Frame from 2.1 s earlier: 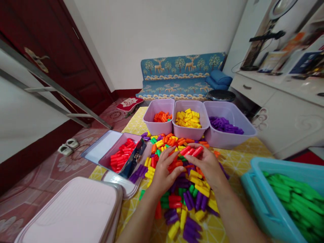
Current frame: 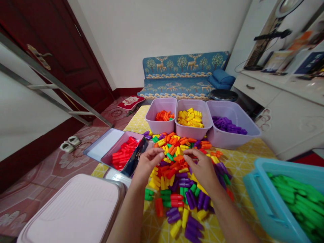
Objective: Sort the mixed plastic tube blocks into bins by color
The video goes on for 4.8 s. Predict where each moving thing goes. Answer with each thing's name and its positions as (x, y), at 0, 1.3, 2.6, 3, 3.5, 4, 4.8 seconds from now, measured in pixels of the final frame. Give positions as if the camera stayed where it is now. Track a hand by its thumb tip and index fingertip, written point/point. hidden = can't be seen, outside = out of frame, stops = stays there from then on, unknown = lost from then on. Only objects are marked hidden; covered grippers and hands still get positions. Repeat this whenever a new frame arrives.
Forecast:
orange tube block: hidden hidden hidden hidden (172, 145) (176, 150) (167, 119)
left hand: (163, 153)/(164, 151) (173, 156)/(172, 150) (166, 119)/(165, 115) (175, 152)/(174, 142) (172, 148)/(173, 142) (178, 151)/(177, 146) (170, 125)/(164, 116)
right hand: (185, 155)/(183, 153) (187, 151)/(187, 149) stops

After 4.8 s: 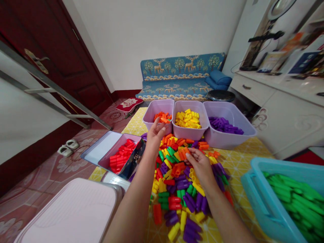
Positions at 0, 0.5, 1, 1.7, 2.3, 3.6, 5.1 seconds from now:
wide orange tube block: (183, 153) (182, 153) (182, 154) (181, 154) (182, 154) (171, 133) hidden
orange tube block: hidden hidden (174, 148) (173, 148) (168, 129) hidden hidden
left hand: (167, 127)/(161, 117) (171, 148)/(172, 137) (173, 149)/(177, 144) (172, 150)/(175, 145) (169, 130)/(168, 127) (174, 157)/(176, 154) (178, 157)/(179, 150)
right hand: (185, 152)/(186, 151) (185, 152)/(186, 150) (184, 153)/(186, 150) (184, 153)/(186, 151) (184, 153)/(186, 151) (171, 132)/(174, 129) (181, 159)/(180, 157)

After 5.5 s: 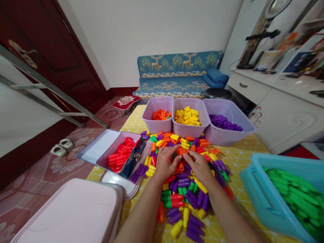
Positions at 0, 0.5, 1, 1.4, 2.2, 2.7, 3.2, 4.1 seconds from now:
right hand: (183, 154)/(182, 158) (183, 154)/(182, 150) stops

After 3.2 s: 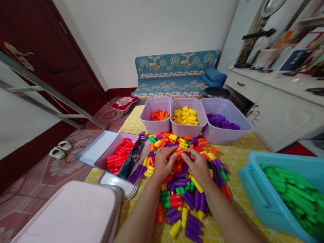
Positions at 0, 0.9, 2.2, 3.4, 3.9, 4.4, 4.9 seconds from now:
orange tube block: (179, 153) (178, 149) (153, 117) hidden hidden hidden hidden
yellow tube block: hidden hidden hidden (182, 155) (181, 155) (179, 154) (189, 155)
left hand: (178, 154)/(179, 148) (177, 154)/(177, 145) (159, 116)/(154, 108) (181, 159)/(181, 152) (181, 159)/(180, 150) (176, 157)/(177, 154) (174, 155)/(174, 147)
right hand: (182, 154)/(181, 152) (182, 153)/(182, 150) (183, 153)/(181, 152) (187, 157)/(181, 149) (185, 156)/(180, 152) (181, 156)/(179, 152) (191, 150)/(190, 149)

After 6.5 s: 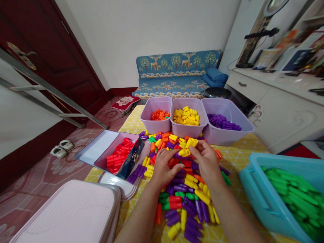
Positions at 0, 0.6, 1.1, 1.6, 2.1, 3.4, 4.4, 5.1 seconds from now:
yellow tube block: (184, 153) (178, 150) (197, 144) (192, 157) (197, 164) hidden hidden hidden
red tube block: hidden hidden hidden hidden hidden hidden (171, 151) (130, 143)
left hand: (183, 165)/(180, 151) (172, 156)/(174, 152) (171, 155)/(173, 148) (188, 169)/(189, 162) (188, 166)/(187, 154) (184, 165)/(182, 148) (170, 152)/(171, 149) (135, 142)/(138, 142)
right hand: (190, 146)/(191, 143) (183, 159)/(180, 149) (198, 143)/(199, 141) (189, 151)/(187, 147) (192, 159)/(190, 158) (189, 160)/(182, 147) (184, 154)/(185, 150) (186, 154)/(186, 150)

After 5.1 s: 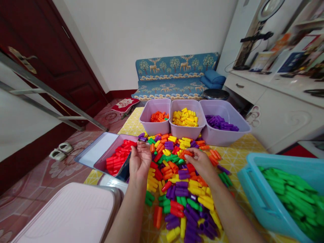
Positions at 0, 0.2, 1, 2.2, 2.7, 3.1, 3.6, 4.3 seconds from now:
purple tube block: hidden hidden hidden (170, 146) (176, 150) (181, 156) (215, 121) hidden
left hand: (135, 143)/(138, 143) (155, 144)/(157, 145) (178, 160)/(180, 154) (169, 140)/(168, 132) (171, 153)/(176, 149) (179, 159)/(182, 158) (176, 156)/(179, 156) (179, 159)/(179, 145)
right hand: (185, 155)/(185, 151) (186, 156)/(185, 152) (183, 157)/(182, 150) (183, 153)/(182, 151) (184, 155)/(182, 152) (180, 160)/(176, 152) (207, 140)/(223, 124) (191, 157)/(185, 147)

